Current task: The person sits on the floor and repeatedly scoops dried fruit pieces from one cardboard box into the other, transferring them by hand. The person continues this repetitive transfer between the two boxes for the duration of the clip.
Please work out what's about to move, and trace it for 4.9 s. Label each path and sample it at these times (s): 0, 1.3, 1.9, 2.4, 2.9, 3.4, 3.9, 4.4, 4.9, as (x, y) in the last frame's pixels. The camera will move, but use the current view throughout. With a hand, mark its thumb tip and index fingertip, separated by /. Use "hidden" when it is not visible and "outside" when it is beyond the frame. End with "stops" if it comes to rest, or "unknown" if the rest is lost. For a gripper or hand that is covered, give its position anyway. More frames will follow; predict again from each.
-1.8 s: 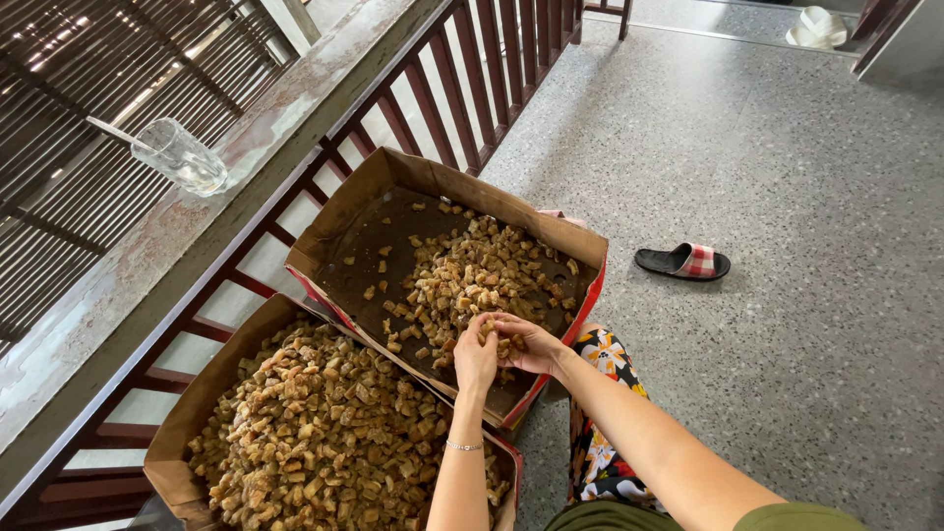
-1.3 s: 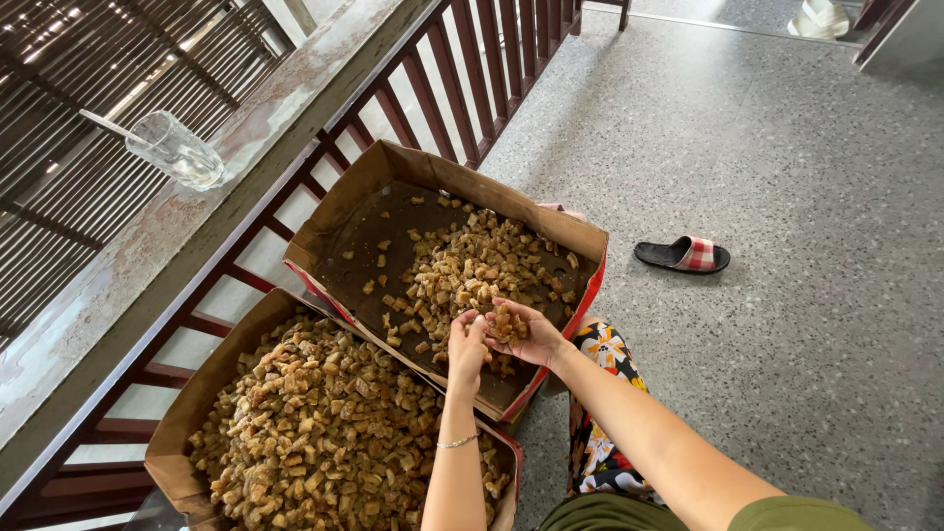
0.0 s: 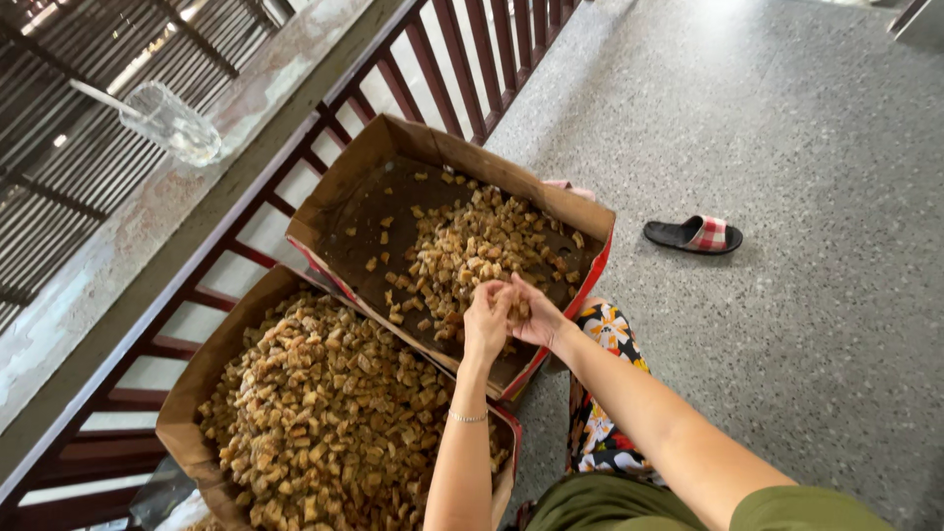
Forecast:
handful of dried fruit pieces: (515, 307) (497, 282) (472, 328) (467, 381) (481, 410) (482, 418) (463, 254) hidden hidden
left hand: (504, 286)/(499, 280) (444, 343)/(448, 329) (435, 311)/(453, 322) (439, 364)/(443, 363) (420, 427)/(436, 408) (436, 457)/(436, 439) (458, 487)/(470, 466) (449, 460)/(461, 456) (467, 459)/(449, 444)
right hand: (517, 271)/(495, 286) (517, 242)/(476, 252) (474, 300)/(457, 305) (452, 357)/(446, 355) (473, 385)/(460, 385) (477, 381)/(459, 396) (478, 263)/(458, 281) (471, 448)/(457, 448) (470, 432)/(461, 432)

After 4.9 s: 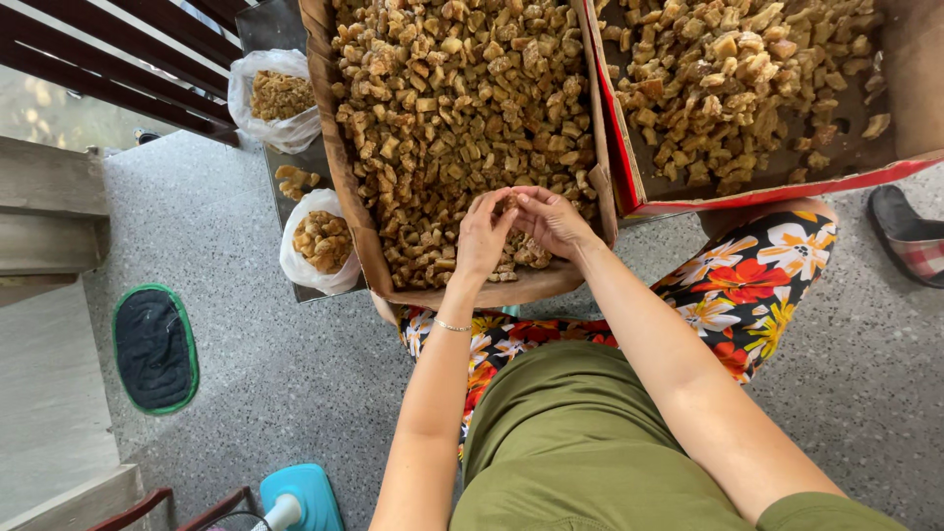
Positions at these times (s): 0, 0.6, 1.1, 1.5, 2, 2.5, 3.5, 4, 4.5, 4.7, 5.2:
handful of dried fruit pieces: (509, 209) (508, 206) (536, 209) (568, 199) (564, 206) (527, 216) (543, 201) (538, 213) (550, 194) stops
left hand: (513, 211)/(505, 185) (494, 202)/(501, 193) (497, 196)/(501, 174) (552, 260)/(538, 225) (475, 215)/(482, 216) (499, 203)/(493, 171) (492, 175)/(503, 166) (530, 218)/(528, 210) (479, 190)/(464, 166) (523, 252)/(493, 210) (439, 204)/(448, 210)
right hand: (527, 193)/(517, 188) (527, 198)/(516, 195) (550, 170)/(519, 183) (578, 168)/(570, 175) (573, 166)/(563, 169) (540, 174)/(517, 179) (554, 165)/(532, 170) (539, 175)/(532, 180) (563, 160)/(544, 161) (570, 158)/(553, 158) (567, 156)/(543, 155)

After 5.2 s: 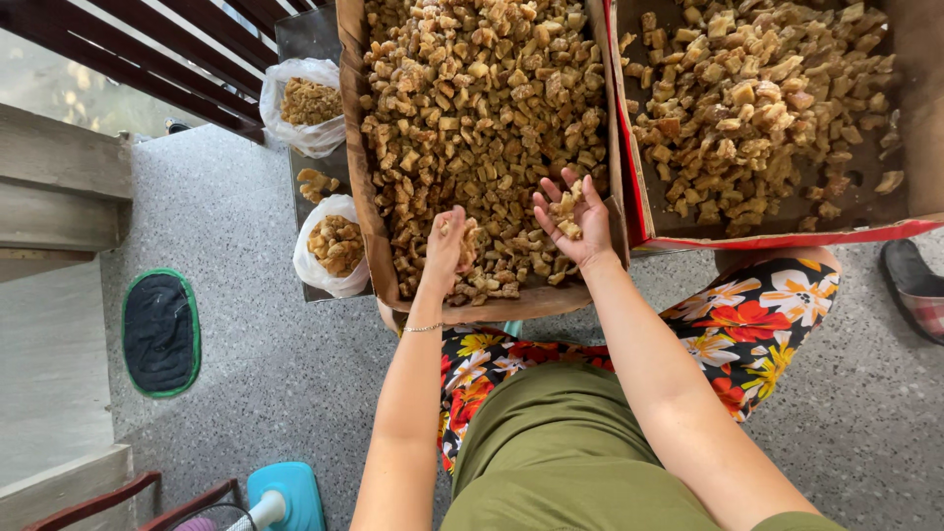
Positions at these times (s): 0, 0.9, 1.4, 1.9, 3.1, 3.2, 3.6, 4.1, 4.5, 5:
handful of dried fruit pieces: (568, 211) (543, 212) (534, 216) (541, 218) (565, 206) (564, 206) (575, 205) hidden hidden hidden
left hand: (460, 211)/(467, 218) (527, 208)/(525, 179) (531, 211)/(528, 190) (511, 193)/(516, 189) (500, 186)/(510, 175) (490, 190)/(503, 175) (479, 204)/(500, 202) (503, 240)/(512, 257) (510, 248)/(516, 252) (510, 253)/(513, 253)
right hand: (588, 177)/(565, 174) (568, 187)/(542, 181) (545, 194)/(538, 195) (545, 198)/(541, 189) (589, 181)/(561, 174) (590, 181)/(562, 172) (600, 171)/(578, 173) (676, 54)/(687, 37) (570, 144)/(564, 128) (572, 159)/(563, 147)

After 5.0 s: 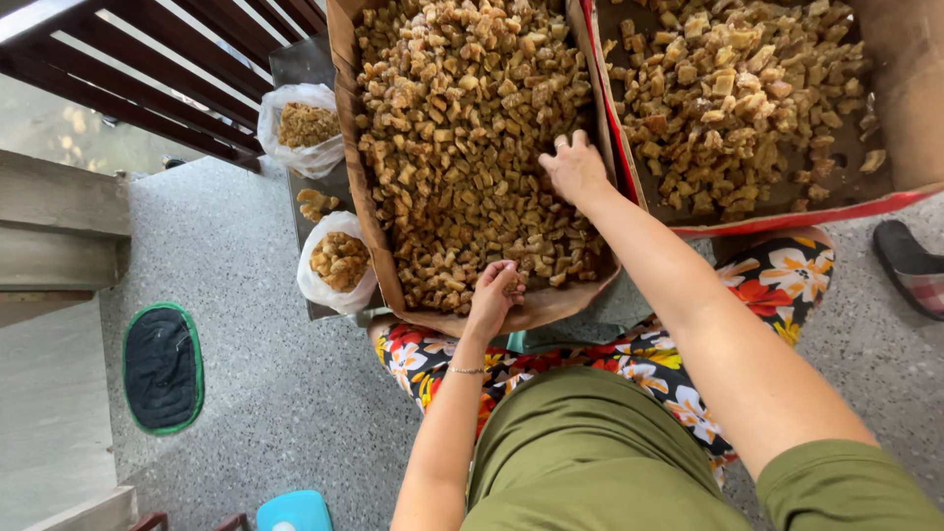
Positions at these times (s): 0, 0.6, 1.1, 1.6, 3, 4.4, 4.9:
handful of dried fruit pieces: hidden (540, 214) (532, 206) (529, 216) (519, 218) (526, 227) (541, 216)
left hand: (510, 263)/(513, 263) (498, 255)/(500, 249) (539, 224)/(513, 194) (525, 220)/(512, 190) (516, 216)/(511, 211) (525, 222)/(527, 219) (522, 225)/(523, 212)
right hand: (561, 170)/(552, 160) (538, 202)/(527, 197) (551, 187)/(525, 186) (536, 198)/(518, 197) (528, 206)/(522, 202) (530, 197)/(513, 219) (549, 188)/(537, 194)

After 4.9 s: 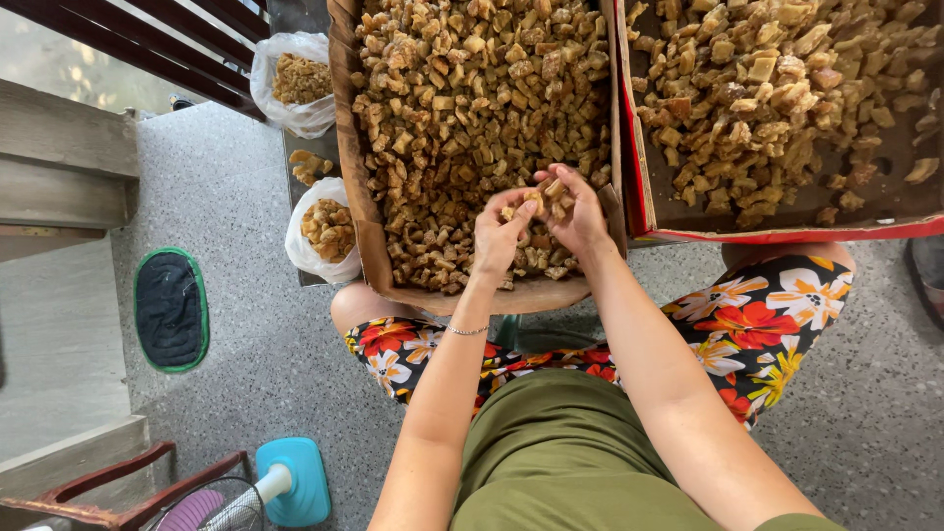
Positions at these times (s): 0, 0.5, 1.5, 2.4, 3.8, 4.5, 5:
handful of dried fruit pieces: (552, 199) (541, 198) (542, 203) (550, 209) (790, 19) hidden hidden
left hand: (530, 208)/(532, 193) (517, 202)/(510, 185) (516, 192)/(522, 189) (523, 187)/(531, 164) (558, 269)/(526, 204) (558, 264)/(548, 222) (526, 240)/(522, 207)
right hand: (564, 168)/(550, 174) (540, 187)/(540, 172) (546, 182)/(540, 178) (579, 166)/(535, 165) outside (644, 139)/(645, 124) (560, 176)/(544, 173)

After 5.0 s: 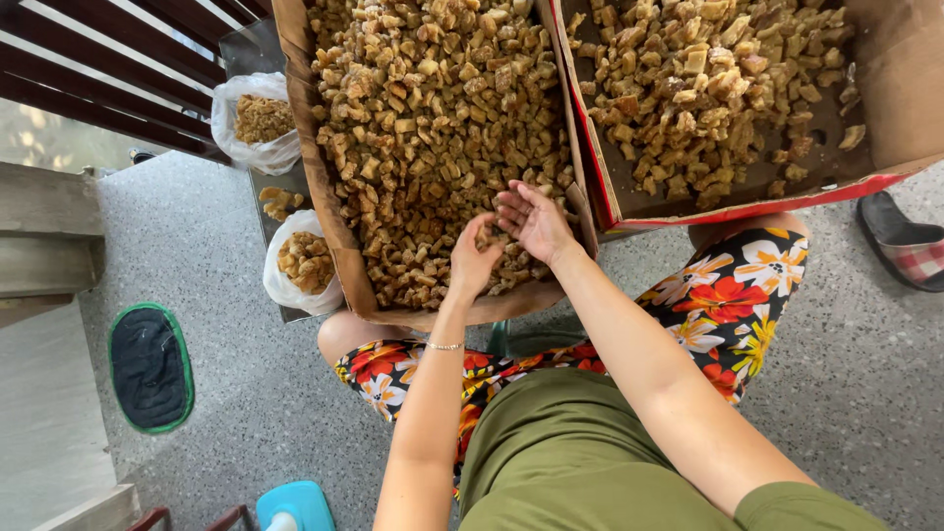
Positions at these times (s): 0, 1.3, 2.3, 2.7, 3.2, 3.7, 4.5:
handful of dried fruit pieces: hidden (538, 209) (510, 221) (509, 216) (527, 210) (530, 208) (518, 213)
left hand: (504, 248)/(496, 217) (468, 193)/(460, 172) (497, 211)/(492, 191) (467, 194)/(477, 191) (413, 244)/(381, 225) (492, 263)/(463, 236) (457, 204)/(487, 197)
right hand: (528, 183)/(513, 182) (553, 173)/(534, 178) (512, 195)/(501, 193) (518, 191)/(500, 184) (542, 173)/(519, 180) (558, 172)/(525, 175) (541, 173)/(511, 174)

